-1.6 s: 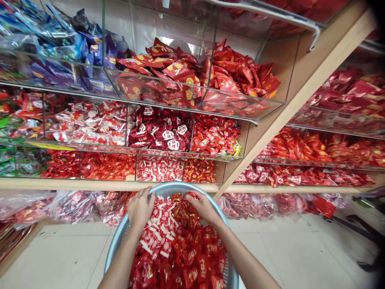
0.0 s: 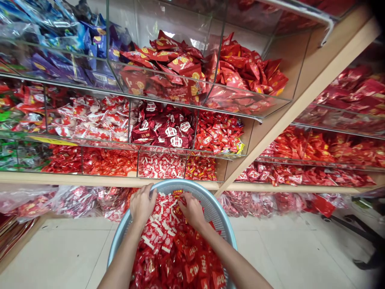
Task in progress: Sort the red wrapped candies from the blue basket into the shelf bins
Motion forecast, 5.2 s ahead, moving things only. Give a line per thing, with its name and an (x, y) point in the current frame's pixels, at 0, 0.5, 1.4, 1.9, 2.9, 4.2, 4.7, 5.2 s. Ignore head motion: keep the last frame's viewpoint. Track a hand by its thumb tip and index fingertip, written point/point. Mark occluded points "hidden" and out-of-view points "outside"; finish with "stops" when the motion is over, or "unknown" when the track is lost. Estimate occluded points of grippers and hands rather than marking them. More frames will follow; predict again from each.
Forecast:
blue plastic basket of candies: (173, 242) (173, 243) (173, 245) (173, 245) (173, 242) (175, 270) (174, 268) (176, 260)
left hand: (155, 189)/(153, 184) (156, 189)/(153, 184) (156, 189)/(153, 184) (156, 189)/(153, 184) (155, 189)/(152, 184) (140, 207)/(140, 198) stops
right hand: (181, 202)/(180, 198) (196, 198)/(195, 200) (199, 214)/(195, 209) (197, 209)/(197, 203) (187, 189)/(187, 191) (230, 250)/(230, 224) (230, 245)/(229, 219) (226, 236)/(224, 213)

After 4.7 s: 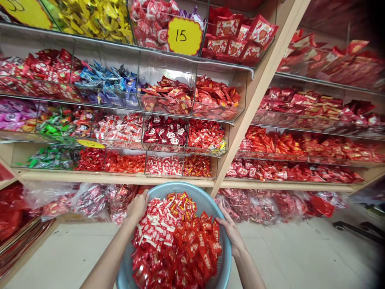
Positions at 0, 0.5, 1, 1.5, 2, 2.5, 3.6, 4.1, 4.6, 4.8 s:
blue plastic basket of candies: (174, 239) (176, 235) (176, 227) (178, 217) (177, 217) (179, 216) (177, 219) stops
left hand: (148, 194)/(147, 191) (148, 194)/(147, 190) (161, 183)/(155, 189) (164, 184)/(159, 188) (164, 184)/(159, 187) (166, 181)/(161, 185) stops
right hand: (218, 216)/(219, 203) (215, 212)/(216, 199) (215, 212)/(214, 201) (204, 170)/(205, 165) (197, 173)/(206, 166) (198, 174)/(204, 166) (206, 170)/(204, 170) (202, 163)/(201, 166) (182, 186)/(183, 187) (182, 185)/(182, 186)

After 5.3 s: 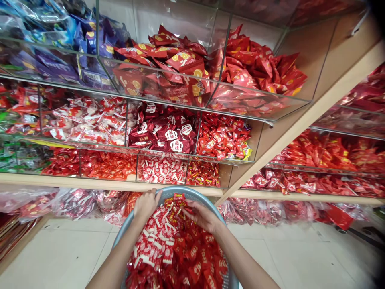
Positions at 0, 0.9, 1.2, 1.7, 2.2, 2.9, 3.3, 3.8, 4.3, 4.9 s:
right hand: (189, 203)/(189, 201) (173, 205)/(173, 207) (174, 203)/(176, 206) (180, 209)/(182, 204) (172, 206)/(163, 200) (203, 178)/(201, 172) (205, 178)/(204, 170) (204, 177)/(203, 171) (206, 173)/(203, 173) (178, 200)/(181, 204)

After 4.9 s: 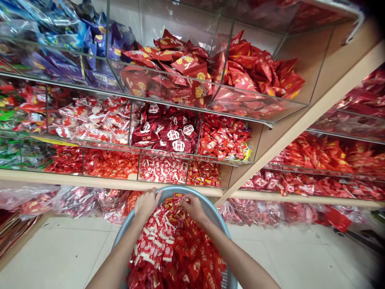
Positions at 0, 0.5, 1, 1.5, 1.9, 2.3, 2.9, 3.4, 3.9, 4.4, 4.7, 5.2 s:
handful of small red and gold candies: hidden hidden hidden hidden hidden hidden hidden hidden (213, 170) (202, 186) (188, 198) (204, 199)
right hand: (178, 199)/(182, 203) (175, 198)/(179, 201) (184, 194)/(182, 195) (169, 200)/(166, 201) (174, 201)/(168, 199) (207, 175)/(207, 169) (206, 174)/(212, 169) (214, 173)/(212, 169) (213, 169)/(214, 165) (202, 180)/(204, 182) (187, 189)/(185, 190) (197, 199)/(199, 196)

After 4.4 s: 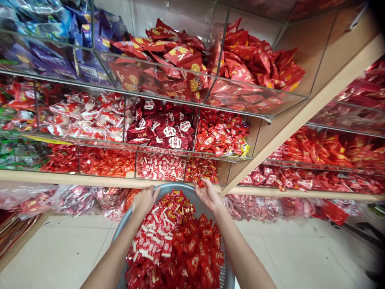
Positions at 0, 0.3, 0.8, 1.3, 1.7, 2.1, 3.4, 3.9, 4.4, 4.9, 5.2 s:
handful of small red and gold candies: (200, 183) (186, 195) (202, 196) (192, 200) (197, 194) (191, 208) hidden hidden hidden hidden hidden
right hand: (200, 177)/(202, 179) (185, 186)/(183, 187) (195, 196)/(197, 193) (192, 198)/(188, 197) (190, 192)/(193, 190) (187, 199)/(188, 199) (170, 197)/(167, 195) (182, 201)/(183, 196) (176, 194)/(170, 190) (178, 194)/(176, 194) (189, 195)/(184, 196)

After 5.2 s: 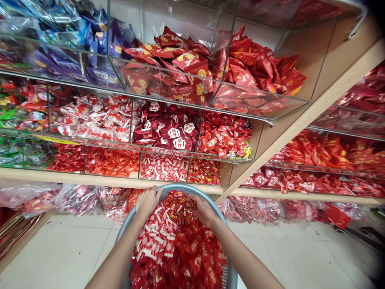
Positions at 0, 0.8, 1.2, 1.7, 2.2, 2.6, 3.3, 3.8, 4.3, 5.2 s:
handful of small red and gold candies: hidden hidden hidden hidden hidden hidden (215, 168) (208, 175) (192, 198) (192, 202)
right hand: (192, 196)/(187, 197) (161, 195)/(159, 196) (164, 197)/(164, 196) (207, 175)/(213, 170) (205, 180)/(211, 173) (206, 179)/(209, 173) (211, 166)/(213, 162) (206, 168)/(208, 168) (186, 199)/(188, 197) (189, 192)/(189, 193)

